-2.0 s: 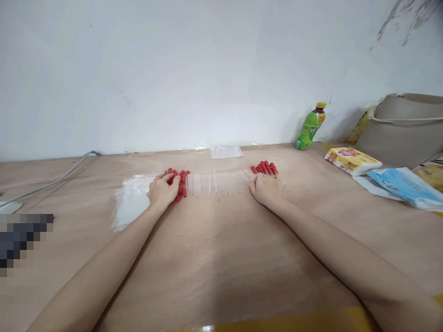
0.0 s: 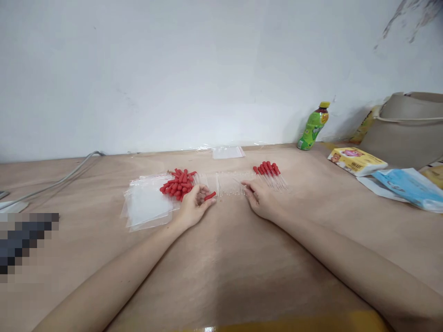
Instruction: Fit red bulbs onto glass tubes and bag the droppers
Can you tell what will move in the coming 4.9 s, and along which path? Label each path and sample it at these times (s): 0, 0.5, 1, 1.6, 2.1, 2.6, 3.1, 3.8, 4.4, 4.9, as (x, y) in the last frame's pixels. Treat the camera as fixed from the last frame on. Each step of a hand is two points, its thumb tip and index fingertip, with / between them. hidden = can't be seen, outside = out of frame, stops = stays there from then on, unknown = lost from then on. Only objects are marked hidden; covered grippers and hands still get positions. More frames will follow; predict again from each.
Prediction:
red rubber bulb: (210, 196) (214, 198) (218, 206) (217, 204) (216, 204) (215, 204) (216, 207) (218, 204) (260, 169) hidden
clear glass tube: (240, 184) (230, 197) (232, 204) (231, 204) (231, 203) (231, 202) (232, 205) (235, 204) hidden hidden
left hand: (215, 200)/(211, 194) (218, 202)/(219, 196) (220, 207)/(224, 206) (220, 206)/(223, 206) (221, 208)/(222, 205) (220, 206)/(221, 204) (222, 210)/(223, 207) (221, 206)/(221, 195) (221, 208)/(223, 208) (221, 209)/(223, 208)
right hand: (247, 190)/(243, 187) (238, 201)/(231, 199) (237, 204)/(231, 204) (238, 204)/(234, 205) (236, 203)/(232, 203) (238, 202)/(236, 203) (235, 204)/(237, 210) (239, 204)/(241, 211) (264, 175)/(269, 181) (258, 181)/(261, 187)

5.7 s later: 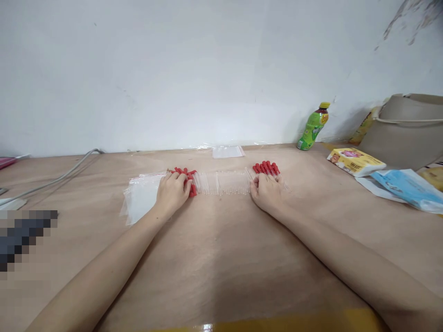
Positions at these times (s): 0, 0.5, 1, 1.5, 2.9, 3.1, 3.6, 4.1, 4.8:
red rubber bulb: hidden (221, 207) (218, 199) (217, 199) (219, 207) (219, 209) (223, 197) (259, 167) hidden
clear glass tube: (251, 179) (237, 195) (233, 198) (232, 199) (234, 206) (235, 206) (238, 196) hidden hidden
left hand: (191, 180)/(187, 184) (217, 210)/(223, 206) (220, 201)/(223, 200) (221, 202)/(223, 200) (224, 210)/(226, 208) (224, 212)/(226, 209) (220, 207)/(223, 195) (221, 209)/(226, 205) (221, 208)/(226, 204)
right hand: (253, 181)/(255, 183) (245, 197)/(239, 194) (241, 202)/(236, 201) (239, 202)/(233, 202) (238, 205)/(237, 208) (236, 205)/(236, 210) (242, 196)/(241, 197) (265, 170)/(268, 179) (251, 179)/(254, 183)

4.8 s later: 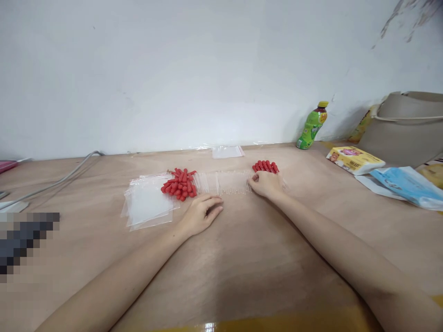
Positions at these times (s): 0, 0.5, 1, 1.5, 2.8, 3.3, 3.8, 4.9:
red rubber bulb: hidden hidden (173, 165) (212, 202) (216, 206) (216, 205) (216, 208) (251, 168)
clear glass tube: hidden hidden (250, 174) (242, 184) (231, 205) (231, 203) (232, 206) (247, 186)
left hand: (221, 208)/(226, 204) (179, 168)/(172, 167) (175, 159)/(171, 162) (216, 205)/(215, 202) (221, 209)/(223, 206) (220, 207)/(223, 205) (222, 210)/(223, 208) (216, 207)/(218, 206)
right hand: (250, 179)/(253, 183) (251, 180)/(252, 187) (254, 177)/(254, 181) (245, 189)/(242, 185) (236, 204)/(232, 205) (236, 203)/(236, 205) (234, 205)/(236, 211) (256, 175)/(259, 180)

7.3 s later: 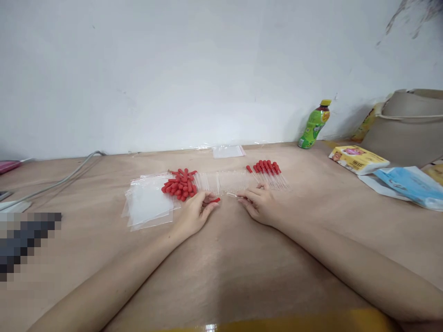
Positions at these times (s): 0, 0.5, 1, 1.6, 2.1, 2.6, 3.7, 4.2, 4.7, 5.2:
red rubber bulb: (215, 200) (216, 203) (220, 211) (217, 206) (218, 210) (222, 205) (255, 169) hidden hidden hidden
clear glass tube: (236, 196) (231, 204) (233, 209) (232, 205) (233, 208) (237, 207) hidden hidden hidden hidden
left hand: (215, 204)/(215, 199) (219, 205)/(223, 203) (221, 212)/(225, 212) (222, 209)/(223, 206) (224, 213)/(226, 210) (222, 210)/(225, 200) (220, 210)/(222, 210) (220, 210)/(222, 210) (201, 191)/(199, 192) (186, 174)/(179, 177)
right hand: (241, 199)/(238, 197) (237, 206)/(231, 206) (238, 208)/(234, 210) (239, 206)/(236, 207) (234, 207)/(234, 210) (238, 206)/(241, 212) (252, 173)/(258, 180) (252, 179)/(255, 185) (250, 184)/(253, 186) (248, 188)/(249, 187)

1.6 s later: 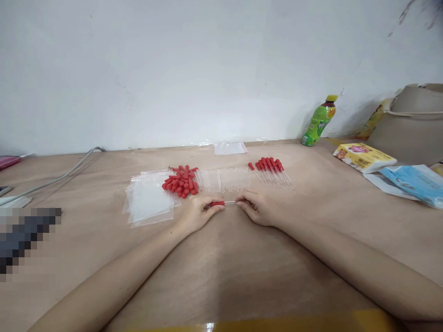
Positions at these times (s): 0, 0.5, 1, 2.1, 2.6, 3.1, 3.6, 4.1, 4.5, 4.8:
red rubber bulb: (218, 203) (219, 207) (224, 203) (257, 166) hidden hidden hidden hidden hidden hidden
red rubber bulb: hidden hidden hidden hidden hidden hidden (183, 169) (212, 191) (218, 197) (219, 202)
clear glass tube: hidden hidden hidden hidden hidden (248, 178) (245, 182) (240, 187) (233, 197) (234, 202)
left hand: (224, 207)/(225, 203) (225, 211)/(227, 207) (223, 207)/(226, 197) (221, 208)/(223, 207) (221, 208)/(223, 207) (202, 188)/(200, 189) (187, 170)/(180, 174) (210, 190)/(211, 189) (219, 199)/(223, 197) (220, 203)/(225, 202)
right hand: (240, 203)/(237, 204) (236, 204)/(235, 208) (240, 204)/(242, 210) (254, 170)/(260, 178) (254, 177)/(257, 183) (252, 182)/(255, 184) (250, 186)/(251, 184) (248, 191)/(244, 190) (241, 202)/(238, 201) (242, 203)/(237, 204)

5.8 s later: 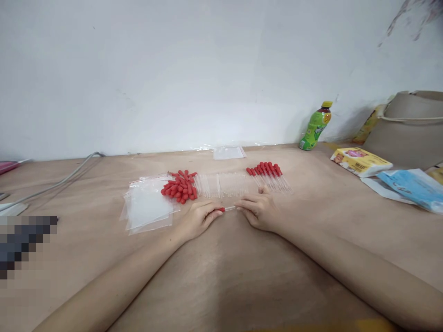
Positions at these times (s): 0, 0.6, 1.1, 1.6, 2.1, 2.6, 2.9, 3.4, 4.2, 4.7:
red rubber bulb: (220, 209) (217, 208) (218, 211) (217, 212) (249, 169) (254, 170) hidden hidden hidden hidden
clear glass tube: (234, 207) (233, 208) (233, 210) (232, 212) (258, 182) hidden hidden hidden hidden hidden
clear glass tube: hidden hidden hidden hidden hidden hidden hidden (247, 173) (241, 190) (239, 188)
left hand: (221, 211)/(226, 210) (223, 211)/(224, 209) (223, 214)/(225, 211) (223, 215)/(226, 212) (221, 212)/(224, 203) (221, 212)/(224, 210) (222, 213)/(224, 211) (206, 195)/(206, 197) (195, 177)/(188, 182) (213, 212)/(212, 210)
right hand: (242, 205)/(237, 208) (238, 207)/(236, 211) (236, 209)/(236, 214) (233, 210)/(236, 221) (258, 180)/(261, 188) (257, 176)/(263, 182) (248, 183)/(252, 189) (252, 179)/(254, 181) (246, 194)/(248, 195) (248, 195)/(243, 190)

